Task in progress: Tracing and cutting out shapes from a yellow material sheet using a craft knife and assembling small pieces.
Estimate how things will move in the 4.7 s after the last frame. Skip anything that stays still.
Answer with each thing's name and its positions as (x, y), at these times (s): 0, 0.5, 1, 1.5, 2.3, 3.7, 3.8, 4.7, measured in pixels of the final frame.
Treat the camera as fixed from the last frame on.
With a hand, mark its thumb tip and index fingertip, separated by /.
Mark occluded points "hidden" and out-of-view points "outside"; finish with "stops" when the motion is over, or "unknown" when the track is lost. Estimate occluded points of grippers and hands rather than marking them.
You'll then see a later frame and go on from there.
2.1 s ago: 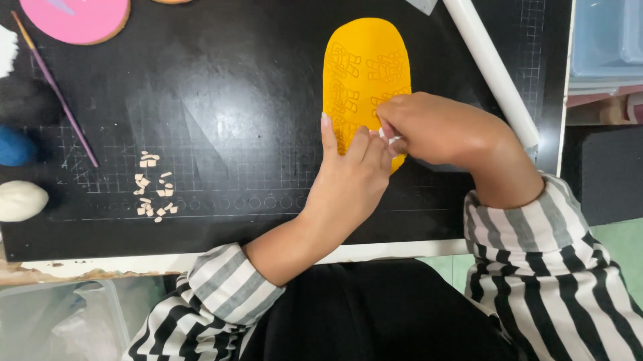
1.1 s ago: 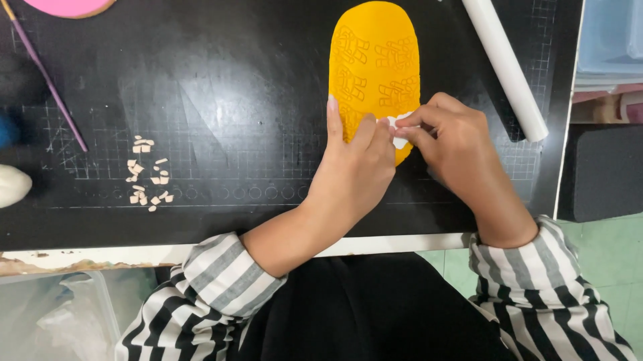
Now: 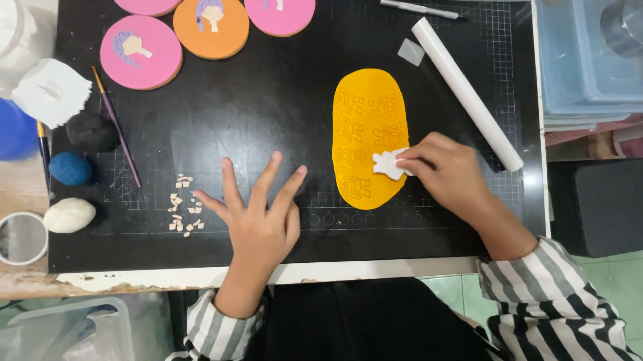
small white plastic stamp: (391, 164) (507, 77) (482, 84) stops
left hand: (282, 195)/(303, 171) (273, 193)/(296, 175) (272, 192)/(296, 177) (272, 194)/(296, 177) (291, 175)/(313, 163) (275, 177)/(296, 166) stops
right hand: (400, 164)/(400, 156) (512, 66)/(511, 68) (433, 134)/(434, 105) (399, 192)/(386, 155) (370, 104)/(364, 68) (403, 76)/(407, 32) (403, 76)/(404, 35) (388, 91)/(381, 68)

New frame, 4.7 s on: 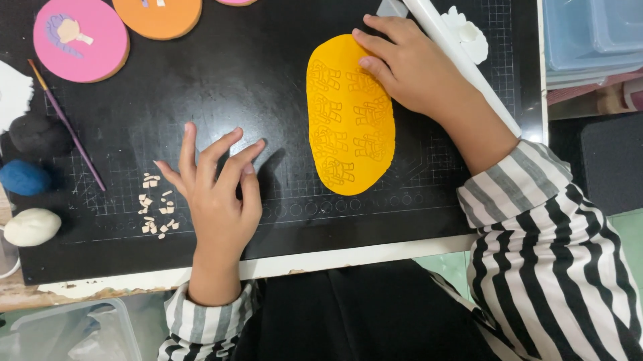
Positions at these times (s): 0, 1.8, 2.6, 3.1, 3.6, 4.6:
pink disc with purple-haired face: (236, 2) outside (250, 169) (253, 166) (255, 158) (255, 158)
silver craft knife: hidden outside outside outside outside (400, 266)
left hand: (242, 166)/(265, 151) (240, 177)/(262, 160) (227, 209)/(209, 177) (233, 208)/(230, 180) (237, 204)/(231, 174) (341, 251)/(338, 242)
right hand: (365, 59)/(357, 32) (226, 26)/outside (309, 150)/(261, 95) outside outside (349, 249)/(382, 226)

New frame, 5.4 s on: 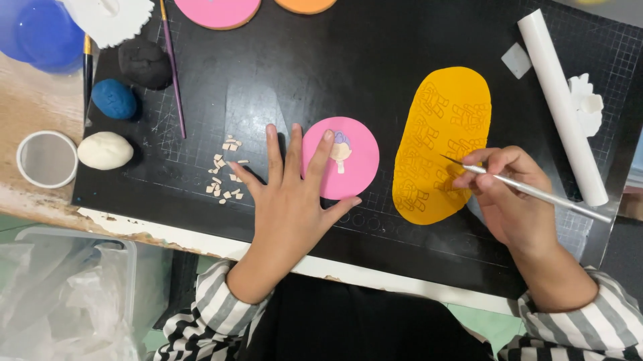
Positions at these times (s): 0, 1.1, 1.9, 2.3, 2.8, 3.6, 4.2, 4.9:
silver craft knife: (527, 189) (526, 185) (484, 214) (481, 215) (476, 217) (479, 219) stops
left hand: (358, 200)/(329, 134) (359, 222)/(345, 171) (351, 215)/(318, 154) (352, 216)/(321, 158) (352, 217)/(321, 158) (352, 217)/(321, 159) (332, 213)/(322, 201) (341, 232)/(316, 232)
right hand: (481, 179)/(489, 177) (477, 175)/(492, 174) (438, 207)/(448, 201) (435, 206)/(448, 204) (432, 208)/(443, 208) (436, 209)/(449, 209) (438, 210)/(447, 205) (439, 208)/(451, 211)

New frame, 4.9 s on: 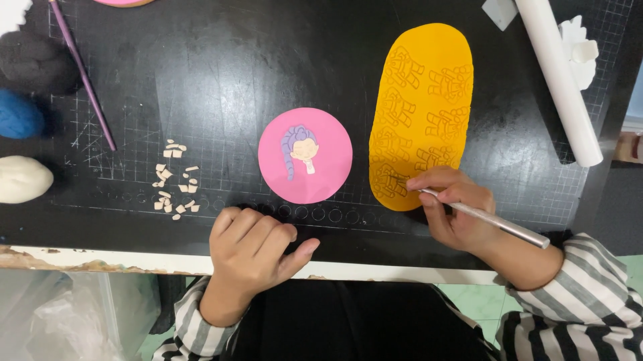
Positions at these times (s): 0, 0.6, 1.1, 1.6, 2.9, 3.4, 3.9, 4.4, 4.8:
silver craft knife: (472, 211) (474, 198) (477, 177) (476, 181) (472, 192) (472, 189) (469, 183) (471, 172) (468, 172)
right hand: (423, 195)/(436, 198) (426, 188)/(493, 138) (432, 178)/(456, 137) (432, 178)/(440, 157) (423, 178)/(424, 170) (428, 182)/(428, 166) (427, 183)/(423, 164) (428, 176)/(422, 160) (425, 174)/(417, 162)

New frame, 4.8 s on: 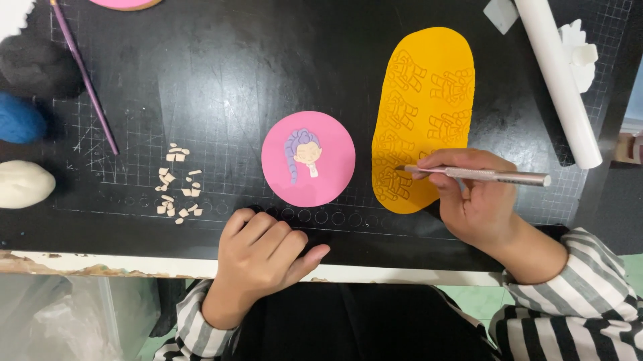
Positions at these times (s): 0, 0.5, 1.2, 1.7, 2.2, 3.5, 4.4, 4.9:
silver craft knife: (472, 174) (470, 173) (465, 176) (462, 174) (459, 177) (454, 186) (446, 201) (446, 202)
right hand: (430, 177)/(421, 164) (425, 178)/(420, 163) (434, 182)/(431, 164) (433, 177)/(443, 146) (430, 177)/(441, 147) (429, 189)/(435, 155) (416, 199)/(410, 183) (417, 201)/(406, 183)

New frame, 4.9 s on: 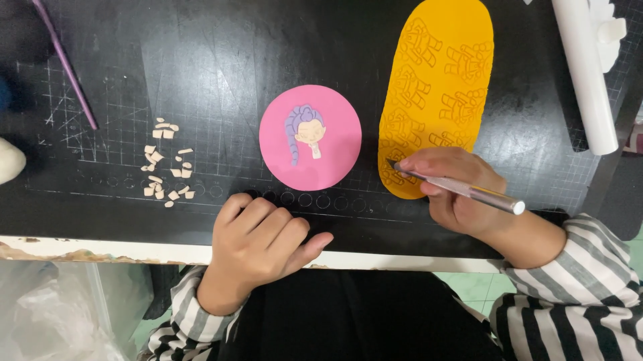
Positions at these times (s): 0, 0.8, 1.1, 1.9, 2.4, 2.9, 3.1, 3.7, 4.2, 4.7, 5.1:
silver craft knife: (457, 187) (456, 189) (471, 199) (475, 205) (475, 206) (524, 183) (567, 102) (501, 155) (496, 153) (501, 150) (508, 149)
left hand: (329, 231)/(297, 235) (328, 232)/(297, 234) (329, 232)/(297, 235) (328, 231)/(295, 234) (327, 230)/(297, 233) (330, 232)/(293, 233) (332, 229)/(294, 234) (328, 226)/(297, 232) (328, 227)/(297, 232) (330, 227)/(299, 231) (360, 213)/(348, 190)
right hand: (426, 186)/(414, 166) (426, 186)/(420, 163) (442, 196)/(437, 185) (450, 204)/(444, 196) (450, 205)/(445, 196) (497, 174)/(496, 170) (526, 105)/(543, 102) (447, 150)/(463, 147) (446, 149)/(457, 147) (452, 147)/(459, 144) (466, 147)/(469, 146)

